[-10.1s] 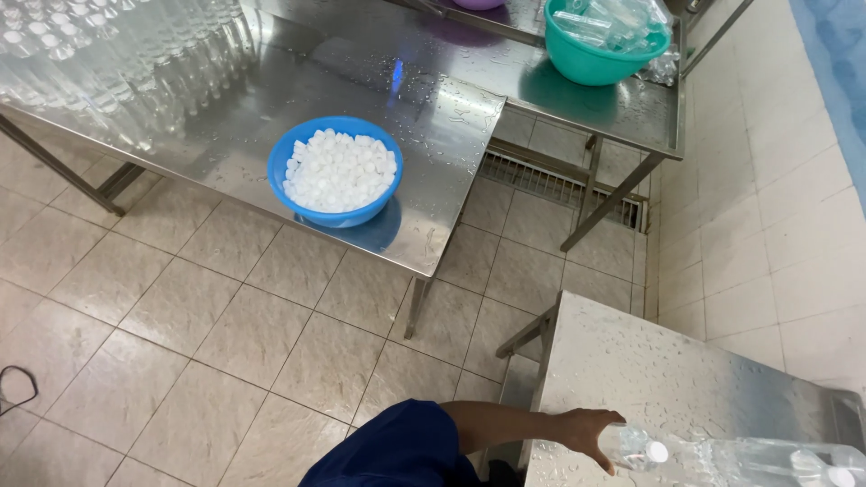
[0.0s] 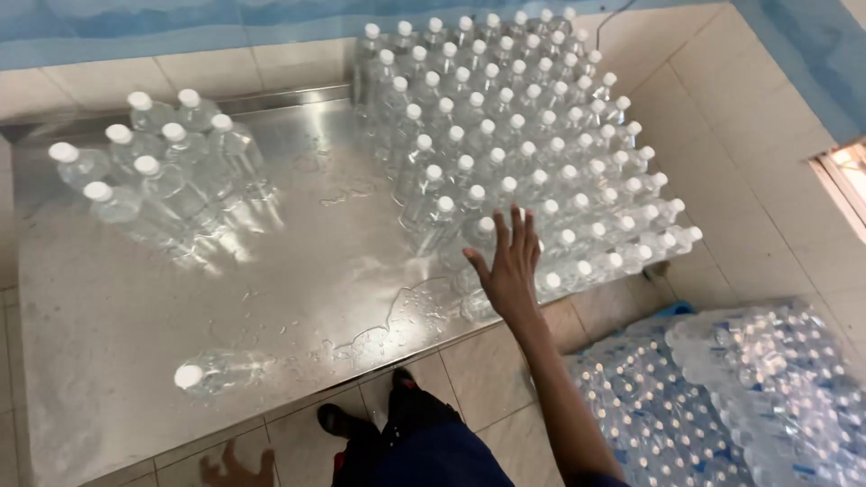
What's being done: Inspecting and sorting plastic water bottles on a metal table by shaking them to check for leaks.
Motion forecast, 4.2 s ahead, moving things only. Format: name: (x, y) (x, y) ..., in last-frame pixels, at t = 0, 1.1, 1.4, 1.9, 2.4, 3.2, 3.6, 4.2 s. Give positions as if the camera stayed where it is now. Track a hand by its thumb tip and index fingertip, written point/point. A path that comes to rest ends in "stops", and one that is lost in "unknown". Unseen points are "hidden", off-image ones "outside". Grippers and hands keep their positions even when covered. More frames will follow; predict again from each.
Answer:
left hand: (272, 444)/(229, 440) (417, 383)/(385, 365) (424, 388)/(393, 370) (434, 460)/(402, 452) (427, 472)/(397, 467) (411, 480)/(396, 482) stops
right hand: (467, 252)/(495, 213) (704, 256)/(707, 238) (655, 271)/(655, 260) (598, 293)/(596, 280) (552, 323)/(545, 314) (514, 332)/(514, 313) (505, 327)/(506, 306) (494, 308)/(504, 283)

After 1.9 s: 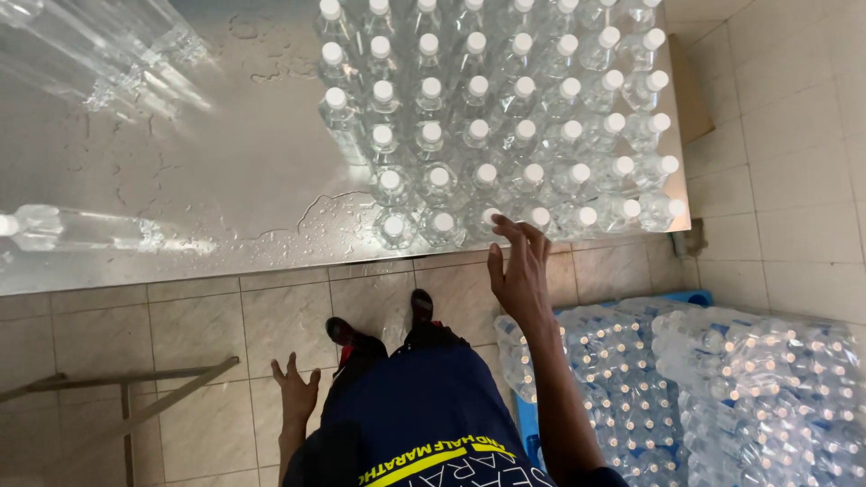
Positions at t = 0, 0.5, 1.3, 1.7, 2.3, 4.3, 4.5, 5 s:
left hand: (318, 368)/(293, 352) (309, 376)/(287, 364) (304, 378)/(297, 375) (310, 375)/(301, 375) (306, 375)/(300, 374) (289, 345)/(295, 334) (329, 337)/(334, 327) (288, 319)/(289, 308)
right hand: (493, 248)/(494, 231) (406, 267)/(400, 254) (359, 265)/(379, 245) (355, 257)/(378, 235) (367, 234)/(400, 209) (343, 257)/(342, 248) (348, 250)/(350, 244) (407, 262)/(431, 251)

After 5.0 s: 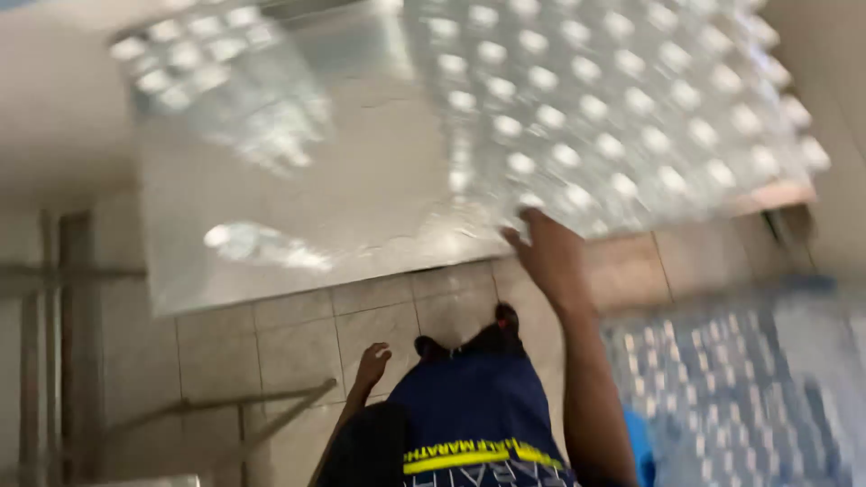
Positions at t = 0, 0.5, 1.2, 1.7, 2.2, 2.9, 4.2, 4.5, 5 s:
clear water bottle with white cap: (248, 243) (248, 243) (259, 293) (279, 264) (252, 278) (228, 292) (354, 240) (370, 196) (401, 165)
left hand: (397, 347)/(393, 339) (305, 350)/(283, 344) (275, 296)/(215, 275) (256, 263)/(247, 248) (220, 262)/(233, 267) (219, 300)/(226, 275) (359, 265)/(354, 222) (346, 236)/(333, 197) (255, 284)/(243, 269)
right hand: (506, 231)/(521, 217) (265, 303)/(262, 265) (216, 296)/(219, 273) (171, 195)/(193, 175) (276, 233)/(280, 232) (199, 217)/(223, 213) (384, 213)/(391, 216) (361, 189)/(383, 182) (400, 151)/(424, 145)

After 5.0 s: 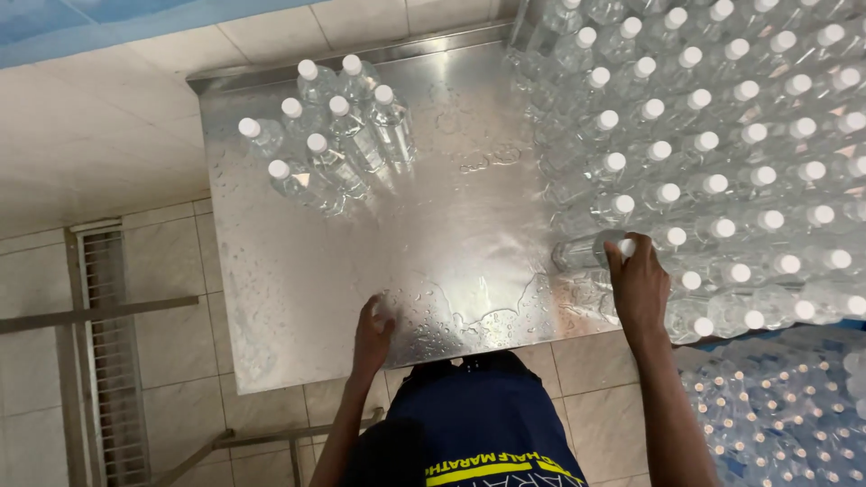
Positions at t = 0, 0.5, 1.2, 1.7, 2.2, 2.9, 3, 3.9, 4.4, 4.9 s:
clear water bottle with white cap: (304, 187) (304, 187) (313, 192) (323, 282) (327, 292) (302, 312) (312, 321) (339, 338) (360, 386) (397, 415)
left hand: (391, 317)/(377, 295) (385, 276)/(372, 254) (337, 191)/(284, 183) (351, 283)/(309, 268) (358, 292)/(306, 277) (290, 310)/(310, 284) (296, 316)/(319, 295) (333, 331)/(356, 303) (365, 394)/(403, 349) (381, 419)/(427, 411)
right hand: (605, 244)/(629, 241) (596, 262)/(642, 238) (654, 288)/(749, 260) (834, 343)/(855, 364) (545, 340)/(564, 287) (502, 347)/(516, 311) (498, 346)/(511, 310) (428, 350)/(431, 316) (406, 331)/(395, 310) (455, 393)/(466, 365)

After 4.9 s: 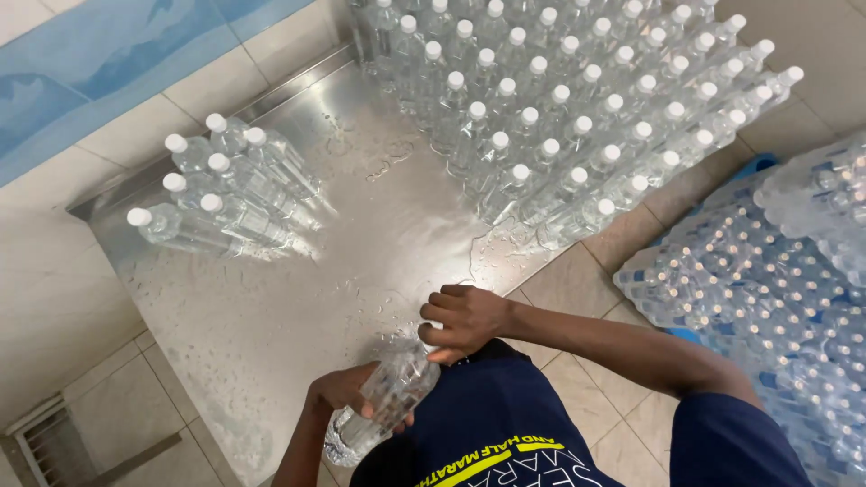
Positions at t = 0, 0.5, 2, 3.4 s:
clear water bottle with white cap: (384, 402) (406, 319) (523, 216) (522, 227)
clear water bottle with white cap: (248, 223) (248, 223) (248, 223) (283, 289)
left hand: (375, 416)/(419, 394) (420, 329)/(431, 288) (474, 253)/(459, 227) (308, 286)/(290, 274)
right hand: (427, 356)/(427, 330) (472, 292)/(477, 304) (526, 234)/(545, 199) (515, 279)/(517, 233)

